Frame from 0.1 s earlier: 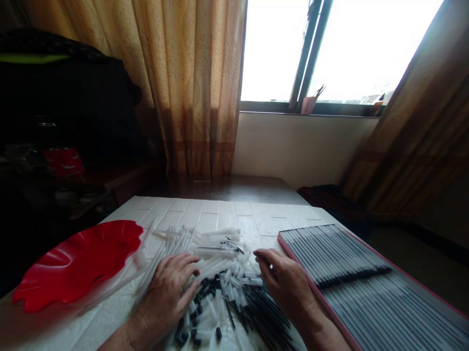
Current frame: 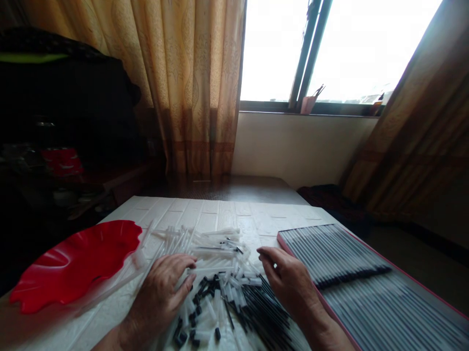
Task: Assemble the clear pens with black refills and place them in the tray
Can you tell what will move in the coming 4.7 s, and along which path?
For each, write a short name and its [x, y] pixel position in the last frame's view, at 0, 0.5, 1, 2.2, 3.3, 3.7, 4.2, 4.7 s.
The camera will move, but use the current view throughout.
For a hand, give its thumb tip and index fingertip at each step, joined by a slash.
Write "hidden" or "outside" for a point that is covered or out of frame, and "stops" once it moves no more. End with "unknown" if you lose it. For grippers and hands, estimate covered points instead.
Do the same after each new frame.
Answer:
clear pen barrel: hidden [179, 288] [195, 293] [202, 315] [203, 302] [204, 306] stops
left hand: [189, 275]/[195, 268] [179, 289]/[186, 277] [196, 301]/[204, 287] [207, 322]/[216, 311] [208, 306]/[218, 309] [207, 311]/[219, 308] [209, 312]/[221, 311] [208, 312]/[219, 312]
right hand: [265, 256]/[255, 253] [261, 324]/[254, 328] [264, 316]/[258, 320] [238, 293]/[227, 301] [229, 301]/[220, 309] [223, 293]/[220, 292] [228, 294]/[217, 295] [228, 298]/[215, 300]

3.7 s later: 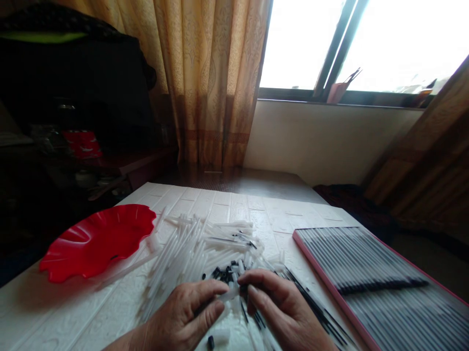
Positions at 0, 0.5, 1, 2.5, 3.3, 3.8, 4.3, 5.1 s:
clear pen barrel: [220, 297] [218, 298] [220, 299] [219, 299] [219, 297] [224, 308] [220, 299] [202, 278]
black end plug: [243, 290] [241, 289] [238, 292] [239, 292] [238, 291] [237, 292] [237, 294] [210, 255]
left hand: [223, 304]/[235, 301] [226, 305]/[237, 304] [223, 303]/[235, 305] [222, 303]/[231, 303] [221, 303]/[232, 306] [221, 315]/[234, 314] [223, 305]/[236, 304] [208, 273]/[212, 273]
right hand: [241, 288]/[237, 286] [245, 289]/[233, 288] [245, 293]/[231, 293] [243, 296]/[237, 296] [244, 298]/[236, 296] [242, 302]/[261, 323] [242, 295]/[246, 314] [242, 291]/[247, 311]

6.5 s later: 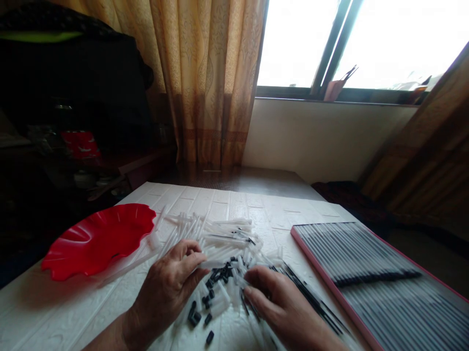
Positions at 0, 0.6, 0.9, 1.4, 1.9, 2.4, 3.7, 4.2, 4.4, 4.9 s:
clear pen barrel: [204, 265] [223, 273] [225, 273] [228, 280] [228, 281] [229, 284] [430, 321] [380, 338] [384, 345] hidden
clear pen cap: [242, 282] [262, 260] [257, 266] [254, 273] [253, 274] [252, 277] [401, 266] [349, 297] [352, 301] hidden
left hand: [206, 266]/[206, 265] [211, 280]/[220, 271] [212, 280]/[221, 272] [211, 290]/[217, 290] [210, 293]/[217, 294] [211, 295]/[217, 298] [230, 306]/[234, 299] unknown
right hand: [246, 289]/[248, 297] [260, 260]/[259, 262] [255, 266]/[254, 269] [247, 273]/[245, 280] [247, 273]/[247, 286] [245, 275]/[246, 287] [391, 276]/[370, 255] [362, 310]/[338, 286] [365, 314]/[337, 291] [334, 289]/[316, 282]

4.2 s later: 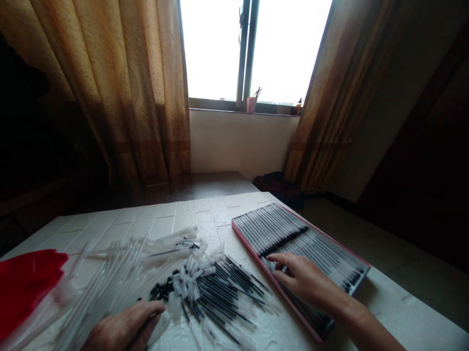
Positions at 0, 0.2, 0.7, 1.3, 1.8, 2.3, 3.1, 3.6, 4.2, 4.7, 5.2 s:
clear pen barrel: hidden hidden hidden hidden hidden hidden [119, 305] [150, 294] [151, 296] [156, 304] [151, 302]
black pen refill: hidden hidden hidden hidden hidden hidden hidden hidden [200, 278] [197, 292] hidden
right hand: [275, 272]/[264, 260] [278, 273]/[264, 264] [252, 265]/[243, 264] [214, 260]/[213, 268] [211, 264]/[208, 271] [212, 264]/[209, 271] [226, 320]/[221, 324] [227, 299]/[218, 309] [207, 277]/[200, 291] [212, 285]/[201, 299] [204, 256]/[198, 265]

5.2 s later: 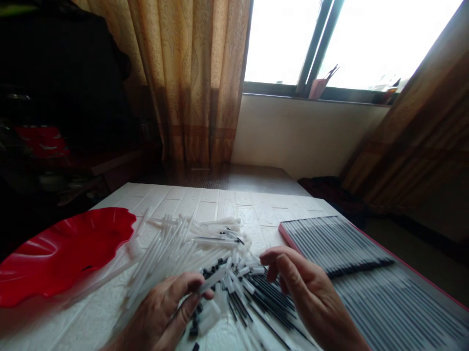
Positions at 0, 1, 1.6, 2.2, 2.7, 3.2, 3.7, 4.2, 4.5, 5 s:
clear pen barrel: [205, 286] [198, 280] [209, 288] [211, 289] [211, 290] [213, 294] [211, 287] [215, 303] [213, 291] [214, 298]
black end plug: hidden hidden [241, 275] [240, 280] [241, 284] [241, 290] [240, 281] stops
left hand: [195, 300]/[209, 290] [198, 286]/[204, 277] [199, 299]/[211, 295] [197, 298]/[210, 297] [197, 297]/[212, 294] [198, 301]/[214, 297] [197, 299]/[212, 296] [200, 305]/[216, 303] [198, 301]/[212, 299] [203, 304]/[215, 303]
right hand: [270, 261]/[257, 266] [203, 339]/[207, 342] [243, 282]/[233, 276] [243, 285]/[232, 281] [245, 289]/[232, 281] [243, 285]/[247, 303] [244, 287]/[236, 281] [242, 288]/[268, 314] [243, 288]/[238, 286] [243, 282]/[258, 315]

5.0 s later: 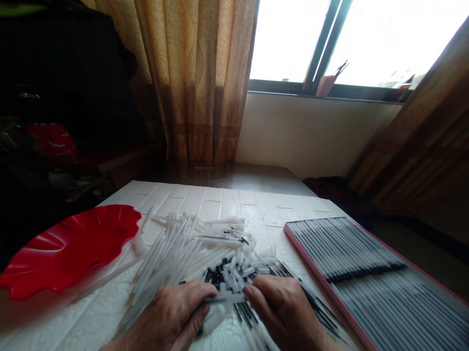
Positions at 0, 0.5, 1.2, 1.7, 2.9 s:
clear pen barrel: [219, 298] [217, 290] [219, 297] [219, 292] [207, 276]
left hand: [208, 304]/[220, 303] [201, 300]/[216, 294] [203, 301]/[217, 291] [206, 301]/[215, 288] [192, 275]/[196, 267]
right hand: [248, 283]/[264, 317] [251, 287]/[245, 291] [248, 286]/[269, 313] [249, 281]/[262, 310] [246, 289]/[245, 303]

